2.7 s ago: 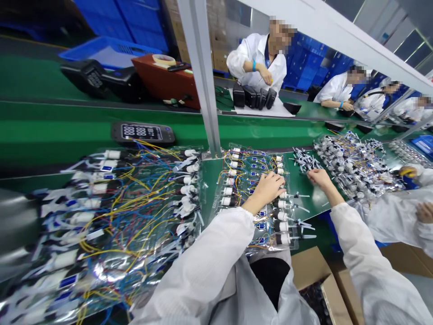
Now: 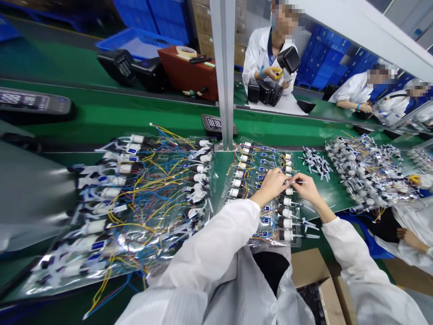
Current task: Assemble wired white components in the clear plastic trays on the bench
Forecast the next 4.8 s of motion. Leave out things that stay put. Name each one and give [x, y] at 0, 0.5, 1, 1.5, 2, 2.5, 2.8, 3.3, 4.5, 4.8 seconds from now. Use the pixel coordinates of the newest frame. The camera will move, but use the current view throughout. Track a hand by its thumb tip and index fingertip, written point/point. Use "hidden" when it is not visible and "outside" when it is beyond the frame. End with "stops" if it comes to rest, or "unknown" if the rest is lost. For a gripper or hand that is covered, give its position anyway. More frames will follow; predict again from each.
black connector with translucent tubes: [297, 182] [297, 183] [304, 188] [304, 188] [304, 188] [304, 188] hidden hidden hidden hidden
black connector with translucent tubes: hidden hidden hidden hidden [307, 153] [312, 163] [303, 168] [298, 173] [298, 177] [297, 177]
left hand: [290, 186]/[290, 181] [290, 186]/[291, 182] [294, 175]/[294, 175] [288, 178]/[291, 178] [291, 180]/[292, 178] [287, 179]/[292, 180] [290, 179]/[291, 174] stops
right hand: [290, 183]/[292, 183] [291, 183]/[294, 184] [316, 178]/[311, 178] unknown

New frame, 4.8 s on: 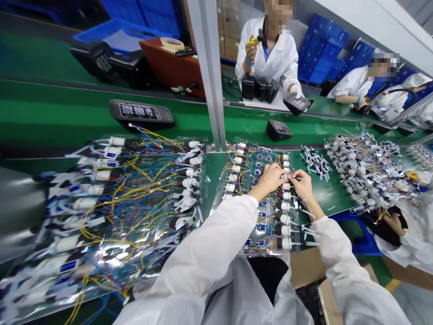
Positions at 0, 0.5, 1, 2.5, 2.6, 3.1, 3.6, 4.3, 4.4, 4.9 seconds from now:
black connector with translucent tubes: [295, 177] [296, 179] [303, 182] stops
black connector with translucent tubes: hidden hidden [310, 158] [298, 169] [300, 169] [300, 164] [298, 165] [294, 173] stops
right hand: [288, 175]/[293, 177] [290, 180]/[293, 180] [310, 160]/[310, 163] [292, 170]/[294, 170] [294, 169]/[296, 168] [294, 164]/[295, 165] [295, 164]/[295, 164] [290, 173]/[289, 173] stops

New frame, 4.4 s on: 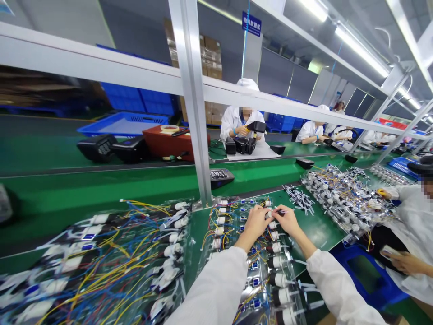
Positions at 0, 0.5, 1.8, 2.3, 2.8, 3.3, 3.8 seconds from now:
right hand: [273, 213]/[273, 214] [273, 212]/[275, 214] [272, 212]/[274, 213] [274, 217]/[274, 216] [299, 207]/[300, 210] [294, 201]/[293, 201] [295, 193]/[297, 195]

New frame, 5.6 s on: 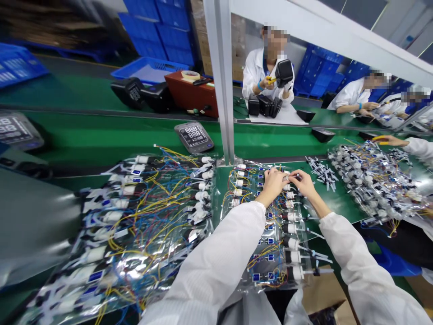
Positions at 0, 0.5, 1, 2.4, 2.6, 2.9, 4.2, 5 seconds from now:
black connector with translucent tubes: hidden hidden hidden [312, 151] [306, 158] [303, 153] [291, 168] [292, 168]
left hand: [290, 178]/[290, 178] [290, 178]/[289, 179] [291, 178]/[289, 177] [279, 177]/[288, 173] [285, 179]/[286, 176] [281, 177]/[285, 175] [281, 172]/[282, 168] [282, 173]/[283, 169]
right hand: [291, 177]/[291, 177] [290, 177]/[292, 179] [290, 177]/[292, 178] [307, 152]/[307, 150] [308, 151]/[305, 149] [296, 155]/[297, 157] [284, 168]/[289, 162] [287, 169]/[291, 163]

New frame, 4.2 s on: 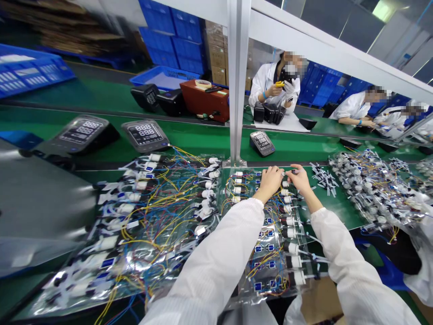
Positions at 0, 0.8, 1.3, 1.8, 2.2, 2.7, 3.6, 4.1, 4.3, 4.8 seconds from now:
right hand: [285, 172]/[290, 166] [288, 173]/[292, 167] [290, 169]/[291, 170] [284, 173]/[288, 173] [283, 173]/[287, 174] [282, 175]/[284, 175] [283, 173]/[284, 172] [282, 173]/[284, 172] [284, 175]/[285, 171] [324, 183]/[324, 182]

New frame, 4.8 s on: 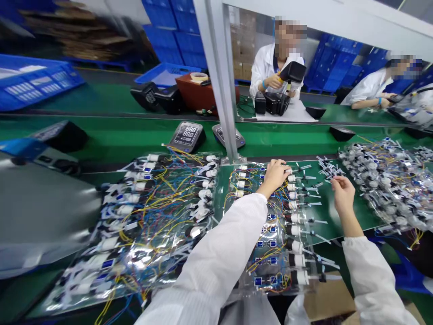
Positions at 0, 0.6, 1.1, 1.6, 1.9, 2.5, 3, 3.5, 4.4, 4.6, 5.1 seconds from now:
black connector with translucent tubes: [334, 179] [319, 192] [341, 189] [313, 218] [286, 246] [280, 264] [282, 279] [282, 281] [283, 283] [281, 282] [279, 281]
white wired mini pump: hidden [246, 277] [246, 277] [246, 277] [246, 277] [261, 275] stops
left hand: [289, 171]/[290, 169] [293, 161]/[292, 156] [288, 235]/[288, 228] [234, 318]/[241, 289] [246, 297]/[243, 278] [262, 283]/[266, 267] [265, 283]/[263, 270] [263, 281]/[263, 269] [263, 284]/[263, 271] [263, 282]/[263, 269] [262, 280]/[262, 270]
right hand: [332, 179]/[332, 178] [318, 193]/[320, 193] [338, 188]/[338, 189] unknown

